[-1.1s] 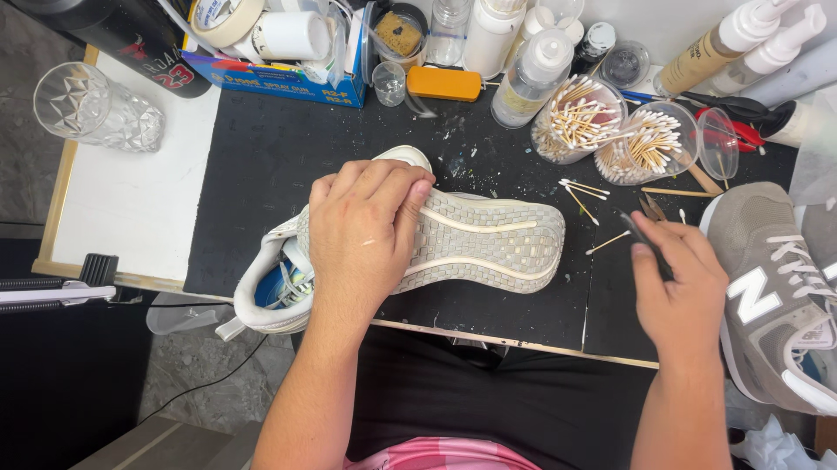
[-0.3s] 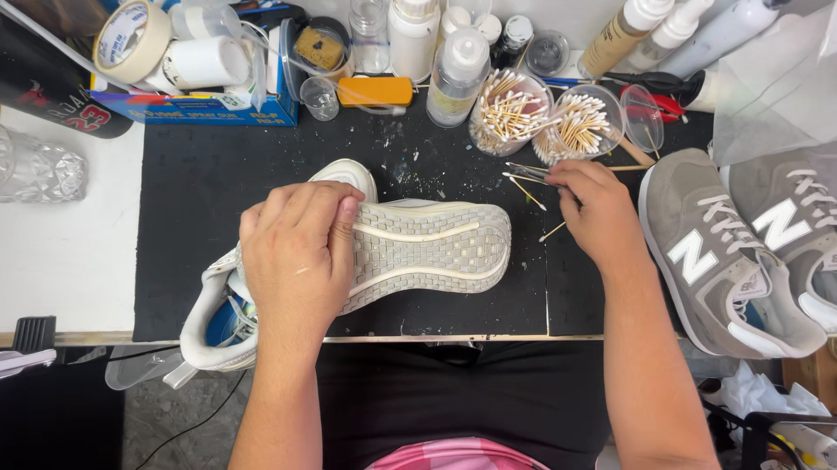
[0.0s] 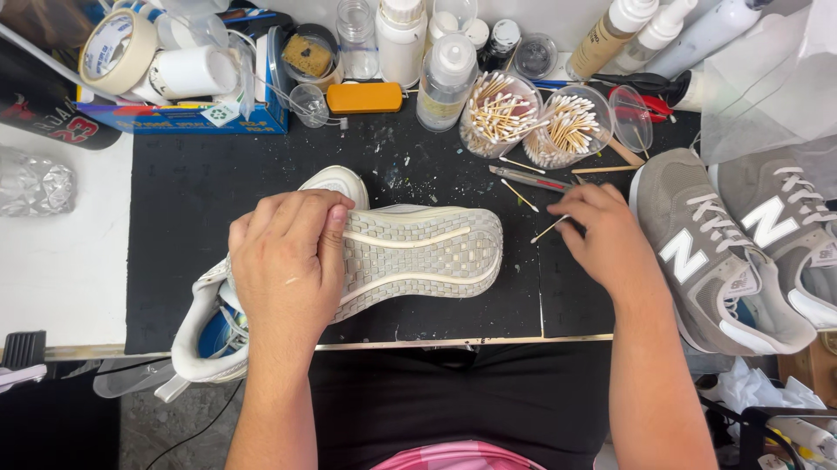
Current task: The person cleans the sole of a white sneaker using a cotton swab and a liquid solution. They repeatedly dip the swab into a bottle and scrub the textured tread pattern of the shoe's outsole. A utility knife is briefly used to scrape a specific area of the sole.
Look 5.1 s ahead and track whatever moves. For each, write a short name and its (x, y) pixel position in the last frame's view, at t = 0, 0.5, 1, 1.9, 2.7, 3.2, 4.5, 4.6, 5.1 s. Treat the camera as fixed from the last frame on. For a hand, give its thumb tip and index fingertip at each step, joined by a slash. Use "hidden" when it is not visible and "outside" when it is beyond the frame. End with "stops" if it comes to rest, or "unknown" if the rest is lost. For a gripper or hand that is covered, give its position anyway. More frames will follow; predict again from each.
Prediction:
wooden cotton swab: (549, 228) (534, 143) (567, 166) (614, 201) stops
wooden cotton swab: (519, 196) (519, 196) (519, 196) (509, 210) (492, 49) (507, 69) (466, 178) stops
left hand: (344, 204)/(345, 206) (344, 202)/(345, 204) (339, 202)/(340, 204) (341, 199)/(337, 199) (360, 190)/(355, 190) (362, 188)/(358, 188) (446, 67)/(439, 35) (448, 66)/(441, 33) (450, 62)/(443, 26)
right hand: (559, 227)/(553, 210) (556, 157)/(553, 145) (527, 165)/(536, 161) (521, 220)/(517, 206) (483, 48)/(491, 51) (505, 66)/(510, 79) (464, 175)/(468, 182) stops

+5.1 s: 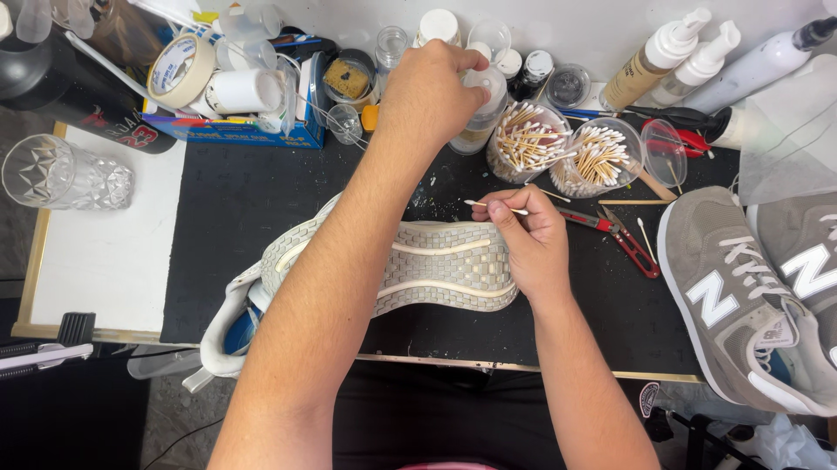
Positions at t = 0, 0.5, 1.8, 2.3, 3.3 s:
wooden cotton swab: (497, 206) (497, 208) (494, 207) (499, 210) (513, 150)
left hand: (487, 96)/(482, 63) (489, 98)/(485, 67) (489, 101)/(483, 70) (425, 120)/(403, 107) (440, 176)/(424, 183)
right hand: (494, 204)/(499, 213) (494, 206)/(498, 215) (491, 203)/(496, 215) (496, 206)/(498, 215) (511, 150)/(524, 156)

